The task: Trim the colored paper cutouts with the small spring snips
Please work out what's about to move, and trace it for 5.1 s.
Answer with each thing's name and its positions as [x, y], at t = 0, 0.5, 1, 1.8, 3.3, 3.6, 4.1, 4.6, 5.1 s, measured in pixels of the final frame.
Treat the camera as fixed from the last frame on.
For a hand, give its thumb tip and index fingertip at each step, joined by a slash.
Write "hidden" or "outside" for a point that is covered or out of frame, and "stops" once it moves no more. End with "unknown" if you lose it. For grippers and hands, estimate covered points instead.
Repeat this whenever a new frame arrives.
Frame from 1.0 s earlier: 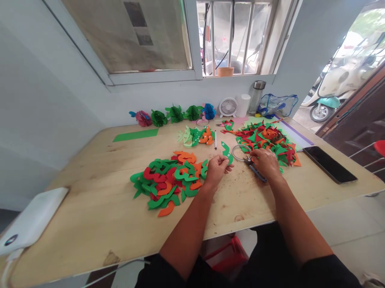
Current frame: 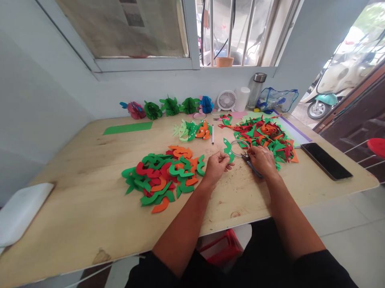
green wavy paper cutout: [229, 150] [229, 150] [229, 150] [229, 150] [238, 152] [243, 152] [244, 154] [231, 147] [231, 147]
left hand: [232, 159]/[229, 159] [230, 159]/[229, 160] [230, 160]/[229, 160] [229, 159]/[229, 159] [240, 160]/[237, 161] [245, 162]/[241, 163] [245, 161]/[242, 163] [233, 155]/[231, 155] [234, 155]/[234, 156]
right hand: [251, 155]/[247, 154] [251, 155]/[247, 154] [248, 154]/[248, 155] [247, 152]/[247, 155] [249, 152]/[249, 151] [249, 151]/[248, 151] [250, 149]/[249, 150] [245, 143]/[245, 147] [236, 149]/[244, 159]

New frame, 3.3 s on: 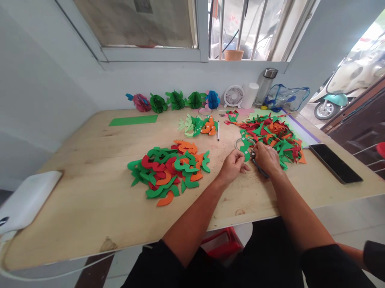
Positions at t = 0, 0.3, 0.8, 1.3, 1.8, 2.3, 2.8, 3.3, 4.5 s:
green wavy paper cutout: [245, 150] [250, 150] [251, 152] [238, 145] [239, 145] [236, 144] [235, 146] [235, 145] [225, 139]
left hand: [247, 158]/[243, 159] [252, 160]/[248, 161] [252, 160]/[248, 161] [240, 153]/[238, 153] [242, 153]/[242, 154] [240, 150]/[241, 149] [235, 146]/[238, 152] [238, 148]/[236, 155] [230, 144]/[233, 146]
right hand: [256, 151]/[255, 150] [255, 150]/[255, 149] [257, 148]/[255, 148] [253, 141]/[252, 145] [244, 146]/[251, 157] [242, 148]/[251, 158] [239, 152]/[245, 159] [238, 153]/[244, 160] [235, 148]/[235, 149]

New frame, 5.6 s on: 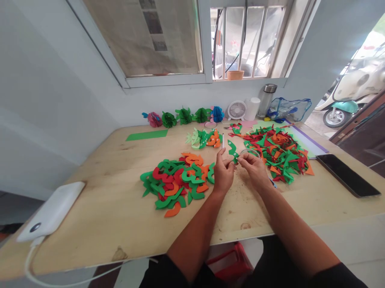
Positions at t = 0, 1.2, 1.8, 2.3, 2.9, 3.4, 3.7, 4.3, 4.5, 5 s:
green wavy paper cutout: [233, 151] [241, 149] stops
left hand: [233, 163]/[226, 148] [237, 162]/[239, 163] [238, 162]/[241, 164] [240, 162]/[241, 164] [239, 161]/[241, 164] [237, 162]/[240, 165] stops
right hand: [238, 159]/[239, 162] [237, 161]/[239, 164] [238, 161]/[240, 164] [239, 161]/[240, 164] [239, 161]/[240, 165] [239, 162]/[238, 165] [240, 160]/[238, 165] [242, 160]/[239, 164] [246, 157]/[242, 159] [242, 158]/[242, 162]

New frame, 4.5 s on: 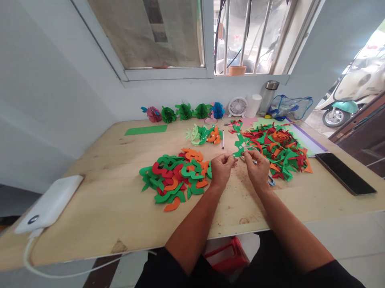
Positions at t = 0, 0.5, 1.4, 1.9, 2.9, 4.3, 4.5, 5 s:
green wavy paper cutout: [239, 146] [242, 147] [230, 149] [227, 151] [238, 159] [237, 164] [238, 166] [241, 168]
left hand: [234, 157]/[237, 159] [236, 156]/[238, 161] [234, 155]/[229, 149] [232, 154]/[228, 153] [238, 160]/[239, 157] [243, 159]/[238, 160] [243, 162]/[239, 160] [247, 165]/[242, 165]
right hand: [246, 154]/[243, 156] [242, 155]/[242, 158] [237, 159]/[238, 165] [235, 163]/[235, 168] [242, 156]/[240, 161] [242, 157]/[243, 162] [241, 157]/[243, 161] [263, 152]/[261, 154]

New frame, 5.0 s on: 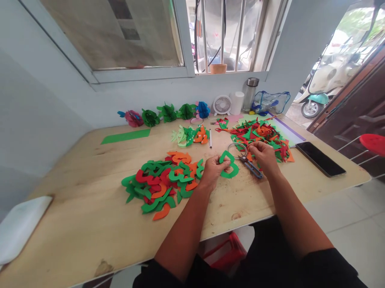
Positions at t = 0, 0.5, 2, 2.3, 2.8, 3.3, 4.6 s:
right hand: [249, 147]/[247, 149] [247, 157]/[244, 157] [247, 154]/[247, 156] [248, 151]/[249, 154] [232, 154]/[235, 157] [230, 155]/[232, 157] [230, 157]/[233, 159]

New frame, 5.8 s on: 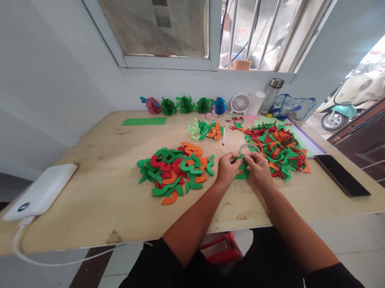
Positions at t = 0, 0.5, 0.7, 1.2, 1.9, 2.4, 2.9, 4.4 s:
right hand: [244, 156]/[246, 159] [244, 156]/[246, 159] [244, 156]/[246, 159] [244, 156]/[246, 159] [244, 156]/[245, 159] [246, 156]/[246, 159] [246, 155]/[247, 160] [262, 159]/[259, 158]

